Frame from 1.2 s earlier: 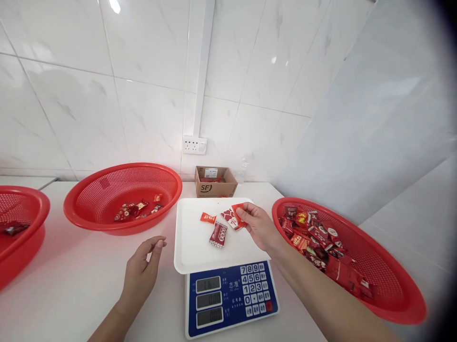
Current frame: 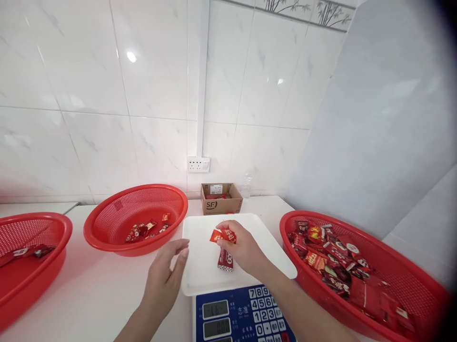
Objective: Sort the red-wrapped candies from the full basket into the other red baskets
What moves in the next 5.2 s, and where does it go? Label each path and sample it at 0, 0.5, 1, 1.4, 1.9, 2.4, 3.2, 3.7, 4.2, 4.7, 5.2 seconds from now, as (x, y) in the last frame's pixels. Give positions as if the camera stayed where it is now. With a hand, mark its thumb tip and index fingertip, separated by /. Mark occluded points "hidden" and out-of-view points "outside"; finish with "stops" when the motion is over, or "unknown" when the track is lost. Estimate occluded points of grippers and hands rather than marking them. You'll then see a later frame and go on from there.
small orange-red candy packet: (223, 236) (228, 251) (236, 251) (232, 252) (226, 249) (222, 251) (208, 249) (214, 244) (209, 253) (211, 246) (207, 244)
red candy packet with white lettering: hidden hidden hidden hidden hidden hidden hidden (236, 263) (235, 260) (228, 261) (250, 245)
left hand: (186, 251)/(188, 245) (223, 241)/(222, 257) (234, 247)/(232, 266) (229, 246)/(225, 266) (223, 241)/(223, 261) (224, 245)/(220, 268) (214, 241)/(202, 267) (222, 241)/(225, 246) (228, 250)/(229, 260) (216, 238)/(220, 242) (213, 238)/(213, 238)
right hand: (220, 240)/(216, 230) (238, 241)/(230, 243) (232, 248)/(235, 270) (225, 252)/(226, 269) (229, 245)/(224, 269) (225, 250)/(223, 272) (237, 254)/(225, 257) (233, 257)/(244, 221) (222, 256)/(220, 257) (228, 251)/(228, 272) (243, 239)/(240, 234)

